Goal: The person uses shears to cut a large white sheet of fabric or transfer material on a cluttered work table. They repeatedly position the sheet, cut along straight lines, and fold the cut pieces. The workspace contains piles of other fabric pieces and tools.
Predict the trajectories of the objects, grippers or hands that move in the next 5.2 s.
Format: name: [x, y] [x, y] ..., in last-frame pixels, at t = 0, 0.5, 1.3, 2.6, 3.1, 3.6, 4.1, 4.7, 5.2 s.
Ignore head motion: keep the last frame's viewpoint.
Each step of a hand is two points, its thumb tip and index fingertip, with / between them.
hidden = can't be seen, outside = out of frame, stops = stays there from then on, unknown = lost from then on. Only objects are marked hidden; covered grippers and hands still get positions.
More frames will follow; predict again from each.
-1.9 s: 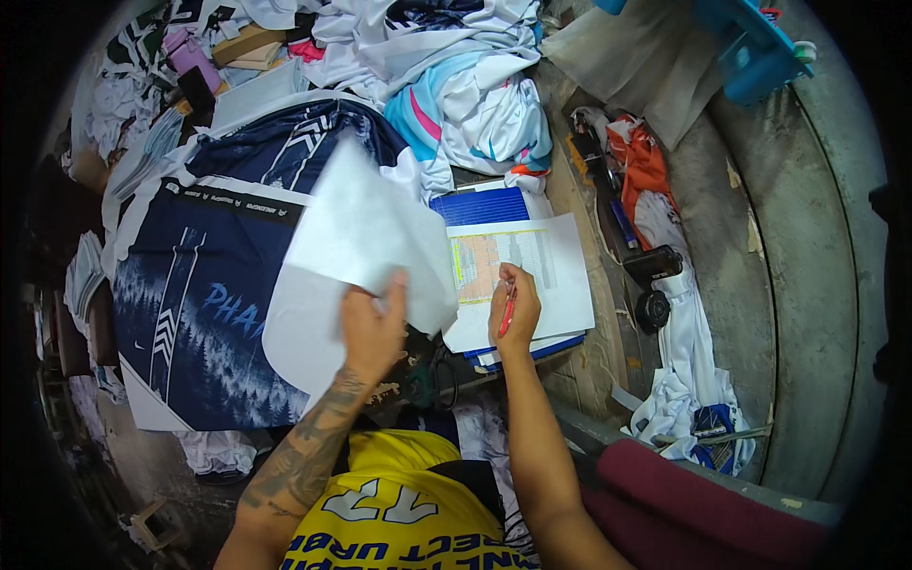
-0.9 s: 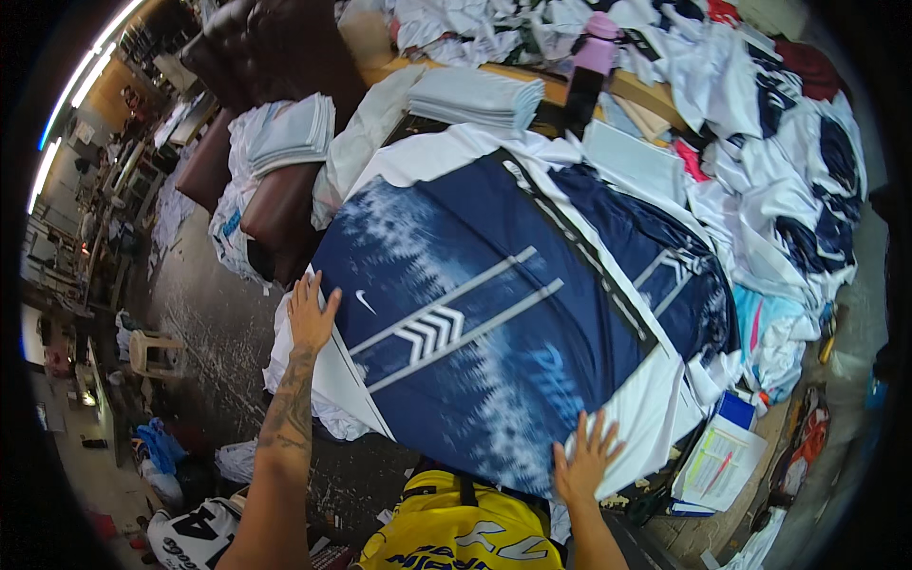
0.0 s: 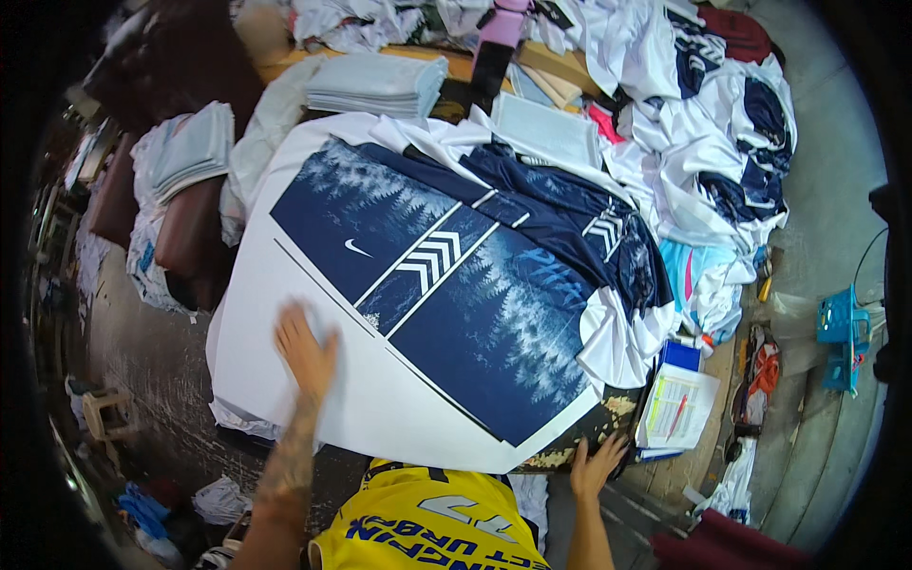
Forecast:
large green-handled shears: hidden [631, 467] [545, 473] [405, 360] [342, 296] [286, 269] [595, 339] [672, 407] [672, 407]
navy printed fabric panel with swoosh logo: [456, 264] [457, 275] [474, 303] [458, 272] [455, 262] [425, 255] [461, 282] [482, 272] [476, 404]
plain white fabric offcut: [306, 363] [333, 413] [373, 429] [305, 362] [296, 351] [251, 339] [298, 459] hidden hidden
left hand: [334, 331]/[299, 300] [490, 468]/[491, 462] [493, 481]/[499, 472] [502, 478]/[510, 469] [478, 450]/[485, 457] [357, 353]/[302, 335] [243, 516]/[237, 515] [341, 502]/[333, 496] [470, 394]/[485, 391]
right hand: [583, 442]/[616, 432] [611, 482]/[618, 479] [554, 503]/[571, 495] [399, 392]/[439, 399] [339, 328]/[385, 343] [287, 287]/[332, 298] [568, 372]/[584, 383] [610, 333]/[654, 311] [499, 457]/[484, 394]

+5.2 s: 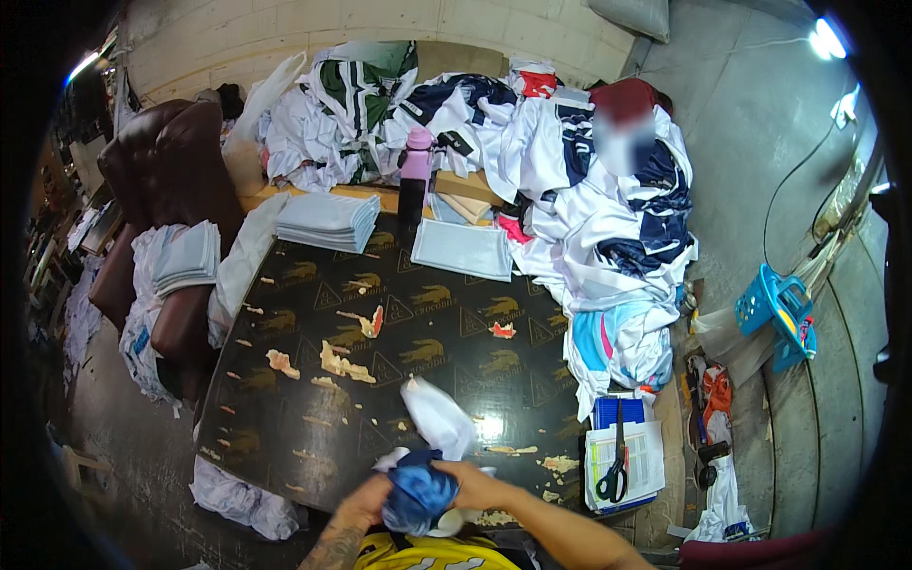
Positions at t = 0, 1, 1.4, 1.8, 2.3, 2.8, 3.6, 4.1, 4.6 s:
large green-handled shears: [618, 456] [618, 456] [618, 456] [618, 456] [618, 456] [618, 456] [618, 456] [620, 454] [547, 560]
navy printed fabric panel with swoosh logo: [420, 477] hidden hidden hidden hidden hidden [342, 513] hidden hidden
navy printed fabric panel with number 24: [634, 249] [621, 231] [480, 386] [419, 450] outside [357, 399] [404, 363] [406, 389] [422, 398]
left hand: [402, 458]/[419, 458] [362, 461]/[324, 400] [379, 401]/[361, 371] [307, 504]/[321, 495] [181, 552]/[190, 540] [239, 426]/[216, 405] [332, 306]/[317, 276] outside/[502, 554] [449, 536]/[455, 529]
right hand: [432, 510]/[416, 458] [667, 216]/[666, 229] [470, 429]/[473, 413] [415, 508]/[405, 490] [767, 409]/[758, 377] [469, 487]/[486, 452] [492, 480]/[504, 452] [613, 487]/[627, 474] outside

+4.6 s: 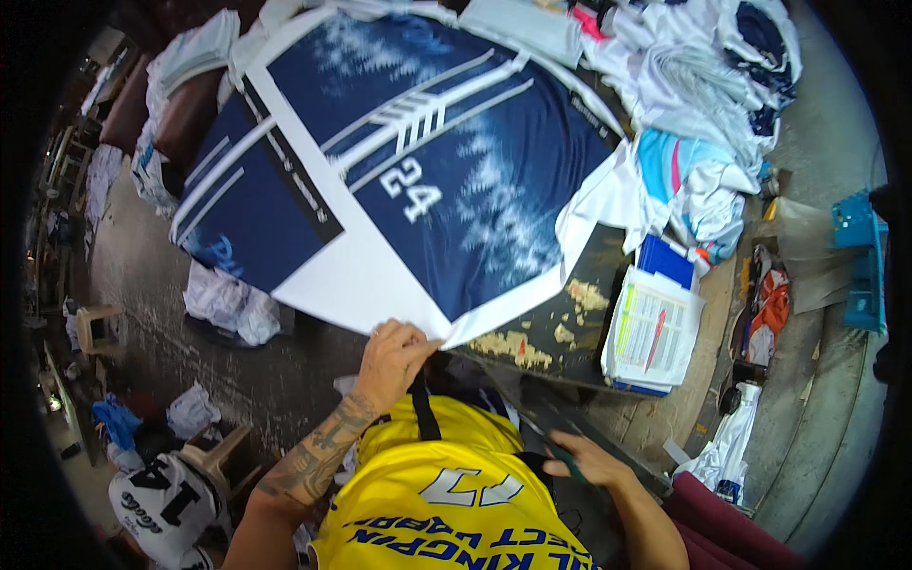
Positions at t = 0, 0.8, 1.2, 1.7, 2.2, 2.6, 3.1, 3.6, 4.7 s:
large green-handled shears: [533, 425] [483, 369] [445, 321] [372, 228] [317, 147] [285, 101] [260, 83] [380, 266] [659, 325]
navy printed fabric panel with number 24: [435, 157] [445, 178] [419, 143] [420, 138] [435, 144] [448, 147] [389, 94] [430, 117] [446, 141]
navy striped fabric offcut: [256, 199] [266, 206] [258, 206] [251, 210] [262, 228] [281, 248] [251, 211] [265, 238] [223, 265]
left hand: [426, 355]/[436, 346] [432, 360]/[447, 346] [437, 367]/[446, 352] [433, 371]/[446, 354] [447, 352]/[472, 354] [455, 362]/[480, 372] [325, 205]/[311, 173] [152, 260]/[159, 262] [261, 152]/[248, 157]
right hand: [537, 468]/[546, 444] [485, 415]/[511, 419] [440, 365]/[474, 369] [374, 278]/[415, 297] [318, 197]/[359, 222] [287, 145]/[323, 165] [266, 110]/[299, 122] [392, 308]/[437, 321] [635, 345]/[651, 348]

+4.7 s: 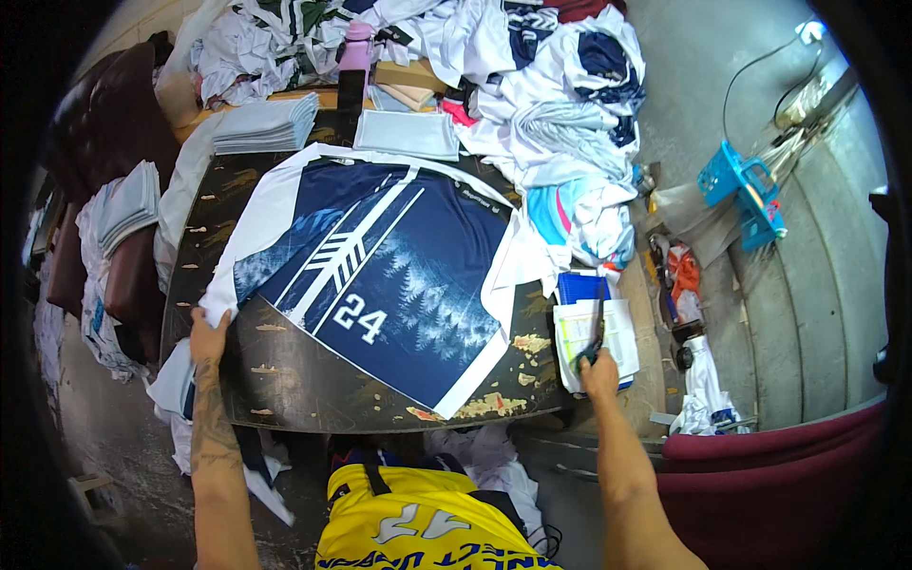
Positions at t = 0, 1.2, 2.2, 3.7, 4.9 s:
navy printed fabric panel with swoosh logo: hidden hidden hidden [351, 296] [319, 189]
navy printed fabric panel with number 24: [378, 264] [343, 281] [287, 337] [287, 337] hidden
left hand: [217, 307]/[204, 314] [228, 205]/[223, 189] [246, 507]/[250, 451] [240, 421]/[202, 389] [74, 219]/[81, 212]
right hand: [586, 360]/[600, 356] [475, 232]/[493, 213] [335, 503]/[313, 465] [510, 387]/[531, 379] [737, 151]/[740, 145]

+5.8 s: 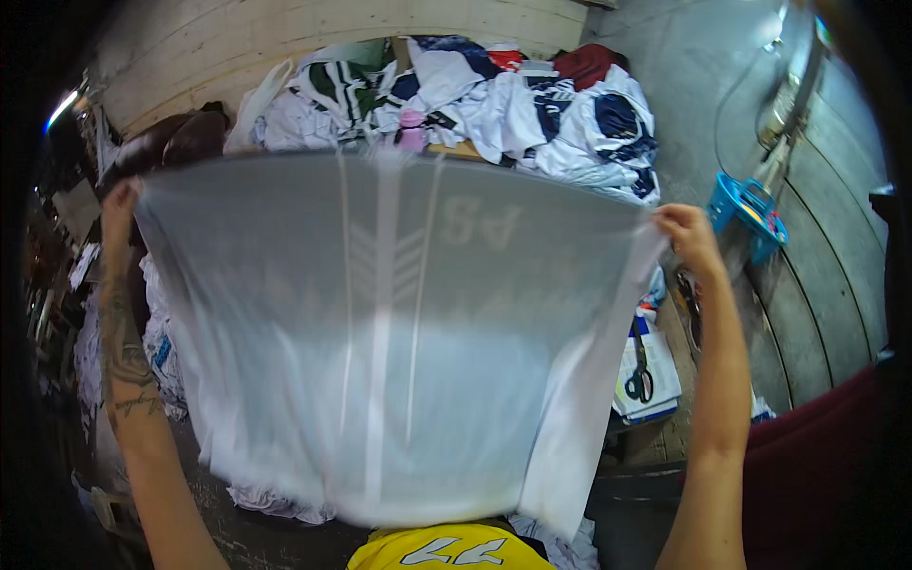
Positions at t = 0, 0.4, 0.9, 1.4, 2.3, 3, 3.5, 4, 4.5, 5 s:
large green-handled shears: [638, 365] [638, 365] [638, 365] [638, 365] [638, 365] [638, 365] [638, 365] [641, 370] [645, 372] [580, 456]
navy printed fabric panel with swoosh logo: [388, 335] [372, 301] [408, 342] [401, 343] [398, 338] [408, 345] [402, 340] [416, 353] [444, 341] [445, 340]
left hand: [129, 196]/[132, 192] [166, 385]/[170, 378] [240, 421]/[246, 423] [291, 313]/[280, 290] [305, 256]/[298, 256] [324, 278]/[324, 263] [326, 305]/[315, 276] [472, 271]/[471, 260] [507, 440]/[509, 432] [537, 339]/[543, 330]
right hand: [658, 219]/[656, 218] [633, 355]/[634, 354] [575, 423]/[579, 422] [489, 347]/[496, 334] [475, 296]/[474, 272] [481, 319]/[475, 295] [537, 410]/[542, 395] [633, 408]/[648, 386] [637, 408]/[640, 413] [556, 485]/[571, 501]

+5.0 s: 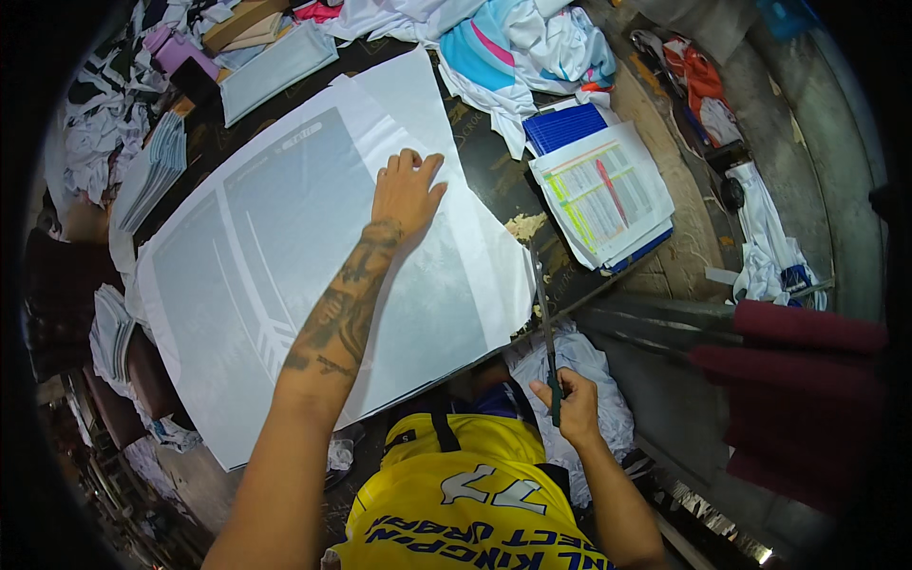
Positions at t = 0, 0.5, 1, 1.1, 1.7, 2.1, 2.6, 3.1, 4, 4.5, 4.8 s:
large green-handled shears: [550, 349] [532, 440] [498, 387] [497, 385] [487, 343] [475, 302] [539, 267] [516, 214] [441, 272] [389, 207] [372, 174]
navy printed fabric panel with swoosh logo: [306, 264] [323, 266] [340, 269] [338, 270] [328, 261] [318, 265] [298, 262] [304, 287] [292, 264] [286, 267] [290, 274]
left hand: [432, 191]/[436, 173] [460, 353]/[455, 344] [452, 373]/[455, 351] [452, 374]/[454, 351] [449, 377]/[456, 355] [453, 383]/[456, 359] [402, 228]/[403, 205] [468, 305]/[456, 277] [432, 343]/[437, 330] [431, 348]/[438, 339] [433, 351]/[441, 344]
right hand: [531, 390]/[557, 402] [531, 486]/[533, 469] [482, 443]/[499, 428] [482, 441]/[496, 428] [467, 393]/[492, 409] [462, 349]/[493, 371] [565, 303]/[592, 304] [565, 238]/[578, 209] [446, 336]/[483, 345] [384, 263]/[420, 283] [361, 211]/[401, 239]

